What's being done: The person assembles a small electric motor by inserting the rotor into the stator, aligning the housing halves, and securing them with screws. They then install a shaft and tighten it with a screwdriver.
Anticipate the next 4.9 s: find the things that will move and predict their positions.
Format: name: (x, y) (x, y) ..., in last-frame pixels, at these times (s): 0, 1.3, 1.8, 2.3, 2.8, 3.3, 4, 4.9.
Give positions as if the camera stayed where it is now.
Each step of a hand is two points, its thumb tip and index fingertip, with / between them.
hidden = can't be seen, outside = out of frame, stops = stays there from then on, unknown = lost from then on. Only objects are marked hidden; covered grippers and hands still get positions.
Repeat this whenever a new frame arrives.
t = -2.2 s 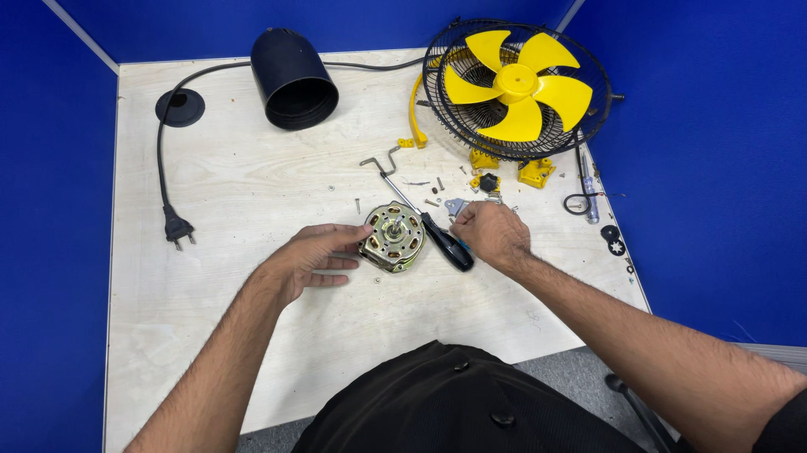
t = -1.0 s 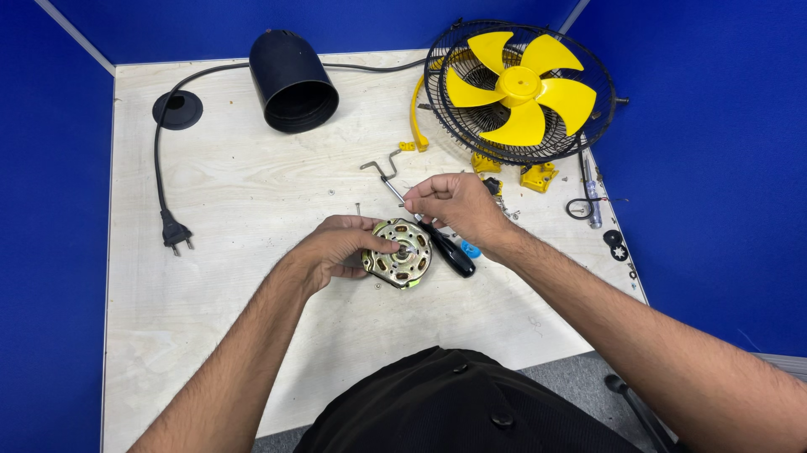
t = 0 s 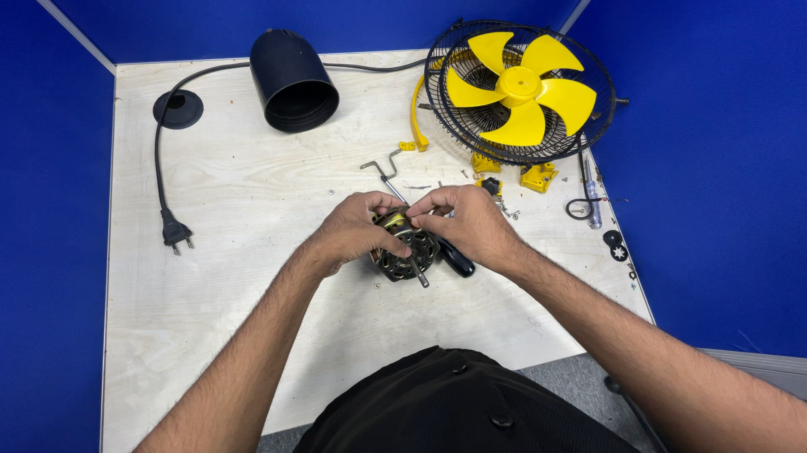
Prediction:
left hand: (408, 258)/(402, 216) (404, 268)/(410, 222) (407, 269)/(407, 223) (409, 263)/(406, 216) (408, 261)/(406, 230) (389, 208)/(388, 230) (396, 219)/(385, 230) (403, 235)/(386, 233)
right hand: (417, 222)/(415, 219) (417, 233)/(426, 220) (420, 233)/(428, 228) (417, 225)/(425, 225) (413, 229)/(419, 227) (421, 221)/(417, 225) (458, 210)/(461, 206) (437, 207)/(436, 203)

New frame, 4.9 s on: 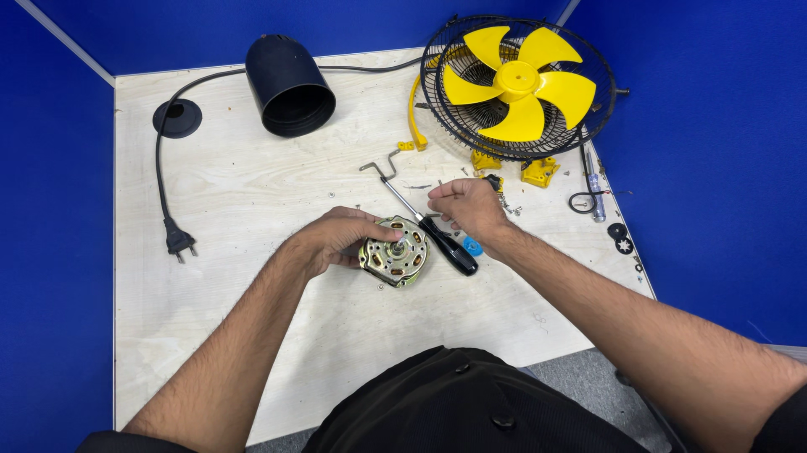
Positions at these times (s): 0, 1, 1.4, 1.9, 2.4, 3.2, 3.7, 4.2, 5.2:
small metal electric motor: (393, 250) (396, 247) (395, 250) (395, 250) (397, 249) (398, 249) (397, 242) (358, 205) (363, 210)
black-handled screwdriver: (434, 233) (434, 233) (434, 233) (434, 233) (434, 233) (434, 233) (437, 231) (444, 212) (443, 230)
left hand: (400, 236)/(383, 234) (404, 265)/(403, 215) (402, 273)/(405, 216) (401, 274)/(406, 220) (403, 270)/(405, 222) (404, 272)/(403, 224) (408, 250)/(391, 215) (373, 209)/(343, 181) (383, 209)/(352, 184)
right hand: (433, 206)/(433, 202) (419, 210)/(418, 212) (414, 216)/(417, 218) (416, 216)/(416, 221) (418, 215)/(416, 219) (430, 213)/(424, 212) (437, 255)/(450, 230) (446, 214)/(448, 228) (443, 241)/(449, 245)

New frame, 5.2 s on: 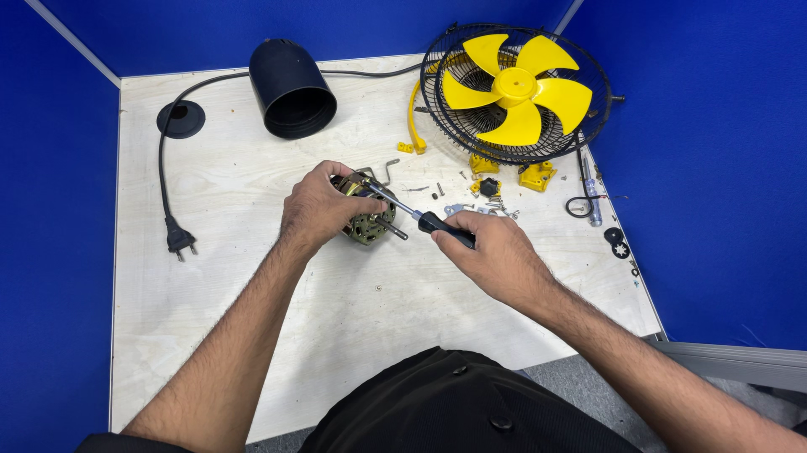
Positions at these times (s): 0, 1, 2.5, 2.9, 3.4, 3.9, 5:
black-handled screwdriver: (438, 225) (435, 229) (436, 231) (438, 226) (437, 229) (436, 242) (438, 232)
right hand: (441, 240)/(448, 245) (439, 233)/(448, 254) (430, 230)/(442, 253) (431, 237)/(453, 258) (425, 239)/(453, 257) (425, 217)/(415, 254) (432, 244)/(454, 263)

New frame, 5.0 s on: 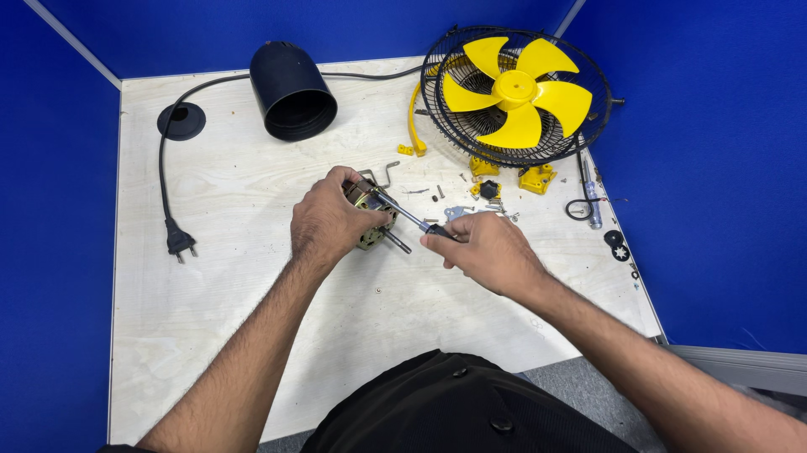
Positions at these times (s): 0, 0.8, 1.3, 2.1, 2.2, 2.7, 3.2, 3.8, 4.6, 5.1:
small metal electric motor: (366, 213) (373, 213) (378, 212) stops
black-handled screwdriver: (440, 235) (449, 248) (463, 259) (451, 262) stops
flat gray metal bracket: (490, 220) (490, 220) (490, 220) (490, 220) (490, 220) (484, 223) (478, 221) (481, 222) (479, 233) (475, 235)
left hand: (389, 221)/(357, 190) (396, 224)/(363, 188) (406, 226)/(370, 185) (402, 225)/(372, 184) stops
right hand: (435, 248)/(456, 267) (434, 256)/(454, 257) (454, 268)/(471, 268) (449, 271)/(465, 259) (446, 274)/(462, 259) (468, 241)/(481, 212) (468, 233)/(479, 197) (483, 239)/(493, 208) (482, 247)/(478, 224) (524, 237)/(535, 213)

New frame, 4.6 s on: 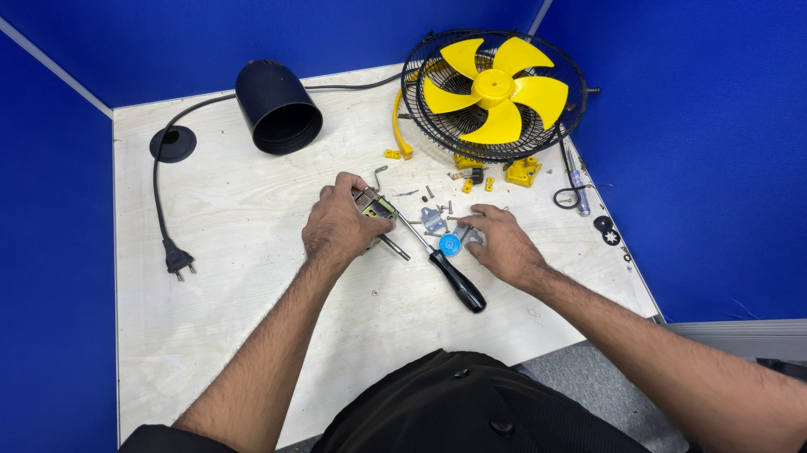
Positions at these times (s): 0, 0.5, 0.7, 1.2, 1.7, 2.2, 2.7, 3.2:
small metal electric motor: (369, 215) (367, 216) (367, 217) (346, 211) (287, 244) (312, 269) (341, 255) (350, 250)
left hand: (391, 229)/(361, 192) (389, 228)/(358, 190) (390, 229)/(359, 191) (364, 204)/(331, 183) (307, 237)/(265, 216) (334, 270)/(297, 244) (363, 261)/(327, 231) (373, 260)/(341, 224)
right hand: (471, 246)/(466, 224) (512, 233)/(521, 209) (507, 242)/(516, 219) (497, 257)/(502, 232) (472, 246)/(473, 226) (468, 239)/(471, 211) (463, 257)/(467, 221) (463, 261)/(462, 224)

